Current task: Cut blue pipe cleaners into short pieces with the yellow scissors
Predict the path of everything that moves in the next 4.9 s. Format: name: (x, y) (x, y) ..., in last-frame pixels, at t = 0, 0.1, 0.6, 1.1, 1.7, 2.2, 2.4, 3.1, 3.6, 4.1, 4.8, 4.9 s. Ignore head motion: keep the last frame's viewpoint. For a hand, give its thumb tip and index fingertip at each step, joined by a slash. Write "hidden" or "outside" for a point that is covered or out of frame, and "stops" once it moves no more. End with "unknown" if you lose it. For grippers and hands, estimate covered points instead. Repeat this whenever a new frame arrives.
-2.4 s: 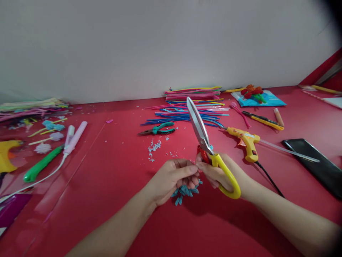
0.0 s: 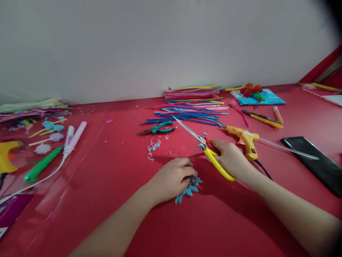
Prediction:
yellow-handled scissors: (205, 146) (205, 146) (201, 153) (200, 153) (195, 155) (197, 154) (199, 152) (197, 155) (197, 156) (198, 156) (201, 152) (208, 145)
short light blue pipe cleaner piece: hidden hidden (194, 165) (192, 164) (168, 140) (168, 140) (167, 140) (166, 138) (165, 138) (165, 139) (181, 148) (190, 156)
left hand: (172, 177)/(180, 179) (172, 176)/(178, 179) (176, 166)/(175, 168) (175, 165)/(176, 165) (150, 147)/(150, 143) (150, 146)/(152, 145) (150, 146)/(150, 142) (149, 145)/(150, 142) (149, 145)/(150, 143) (149, 145)/(150, 142) (162, 152)/(164, 152) (171, 159)/(174, 161)
right hand: (189, 153)/(193, 154) (189, 154)/(193, 155) (183, 166)/(184, 165) (180, 163)/(188, 164) (180, 167)/(188, 161) (181, 166)/(189, 161) (181, 163)/(191, 160) (180, 167)/(190, 164) (181, 168)/(191, 165) (181, 169)/(192, 165) (180, 162)/(186, 163) (181, 158)/(182, 159)

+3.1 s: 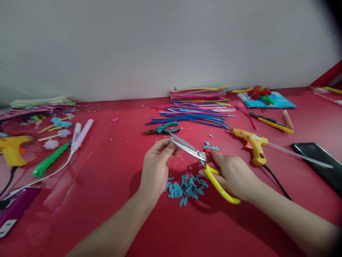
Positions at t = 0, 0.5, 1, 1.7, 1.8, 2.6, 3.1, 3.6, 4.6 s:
yellow-handled scissors: (204, 158) (204, 159) (205, 159) (208, 155) (216, 149) (212, 156) (202, 158) stops
short light blue pipe cleaner piece: (173, 140) (172, 140) (173, 140) (188, 150) (198, 159) (200, 163) (174, 141) stops
left hand: (155, 146)/(157, 143) (155, 146)/(157, 144) (156, 146)/(157, 143) (169, 154)/(171, 153) (178, 161)/(181, 163) (181, 165)/(181, 164) (158, 148)/(157, 144) stops
right hand: (186, 170)/(196, 167) (186, 171)/(197, 168) (187, 171)/(198, 168) (187, 164)/(192, 166) (188, 161)/(188, 162) (188, 165)/(194, 167) (185, 169)/(194, 166) (187, 171)/(195, 167) (188, 169)/(198, 168)

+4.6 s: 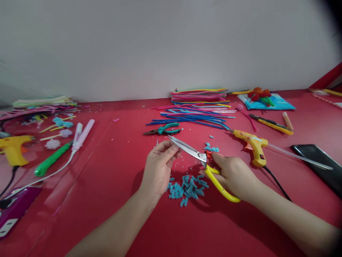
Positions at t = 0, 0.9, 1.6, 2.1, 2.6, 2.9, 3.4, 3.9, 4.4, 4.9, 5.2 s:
yellow-handled scissors: (204, 159) (220, 152) (213, 154) (204, 156) (202, 159) (203, 158) (203, 158) (204, 158) (217, 151) (212, 158) (204, 157)
short light blue pipe cleaner piece: (174, 141) (205, 169) (203, 169) (184, 149) (174, 142) (174, 142) (174, 142) (174, 142) (201, 164) (204, 169) (182, 147)
left hand: (158, 147)/(158, 143) (186, 168)/(189, 173) (184, 172)/(185, 172) (167, 153)/(166, 151) (158, 148)/(157, 147) (158, 148)/(158, 146) (157, 148)/(158, 144) (157, 148)/(158, 144) (182, 165)/(186, 167) (188, 173)/(186, 173) (166, 152)/(167, 149)
right hand: (189, 170)/(199, 169) (188, 165)/(189, 165) (187, 164)/(190, 167) (186, 168)/(195, 163) (187, 170)/(195, 167) (187, 170)/(196, 167) (187, 170)/(198, 168) (188, 169)/(199, 168) (187, 161)/(188, 164) (189, 169)/(194, 169) (187, 171)/(194, 164)

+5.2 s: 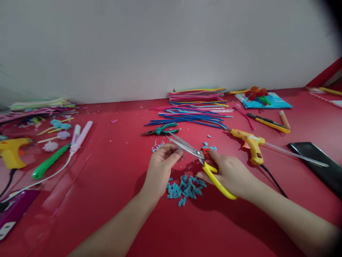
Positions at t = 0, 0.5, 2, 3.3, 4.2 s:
yellow-handled scissors: (201, 156) (201, 157) (204, 156) (219, 144) (219, 142)
short light blue pipe cleaner piece: (180, 147) (172, 142) (173, 143) (199, 163) hidden
left hand: (164, 152)/(164, 149) (156, 147)/(158, 147) (156, 147)/(158, 144) (178, 165)/(180, 167) (169, 158)/(170, 157)
right hand: (185, 171)/(192, 164) (186, 169)/(193, 163) (186, 168)/(197, 167) (190, 158)/(187, 160) (201, 149)/(205, 153)

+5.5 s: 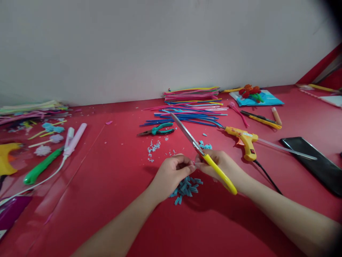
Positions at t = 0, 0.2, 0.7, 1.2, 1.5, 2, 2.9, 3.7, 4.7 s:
yellow-handled scissors: (203, 153) (206, 148) (207, 146) (205, 150) (195, 153) (195, 155) (195, 155) (200, 155) (195, 154)
short light blue pipe cleaner piece: (193, 163) (195, 165) (193, 161) (192, 164) (175, 146) (166, 143) (166, 142) (181, 149) (171, 144)
left hand: (175, 164)/(175, 168) (174, 161)/(177, 167) (174, 163)/(174, 165) (175, 165)/(174, 165) (158, 151)/(156, 149) (150, 148)/(150, 146) (149, 148)/(150, 146) (163, 154)/(165, 154) (156, 150)/(155, 147)
right hand: (181, 166)/(183, 167) (180, 162)/(180, 165) (180, 158)/(181, 161) (179, 160)/(184, 164) (177, 168)/(186, 161) (180, 166)/(188, 161) (181, 166)/(190, 163) (179, 163)/(185, 165) (178, 168)/(187, 159)

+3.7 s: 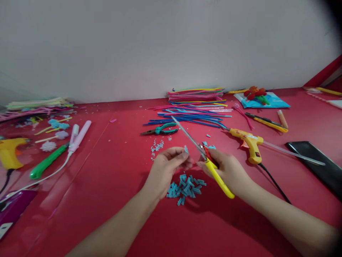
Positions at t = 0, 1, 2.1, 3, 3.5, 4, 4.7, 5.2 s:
short light blue pipe cleaner piece: (186, 150) (176, 144) (169, 142) stops
left hand: (168, 155)/(169, 154) (161, 151)/(160, 147) (154, 150)/(155, 149) (154, 148)/(156, 147) (154, 148)/(155, 147) stops
right hand: (183, 164)/(190, 166) (182, 169)/(191, 160) (185, 168)/(193, 163) (184, 168)/(195, 165) (186, 167)/(198, 165) (185, 169)/(194, 164) stops

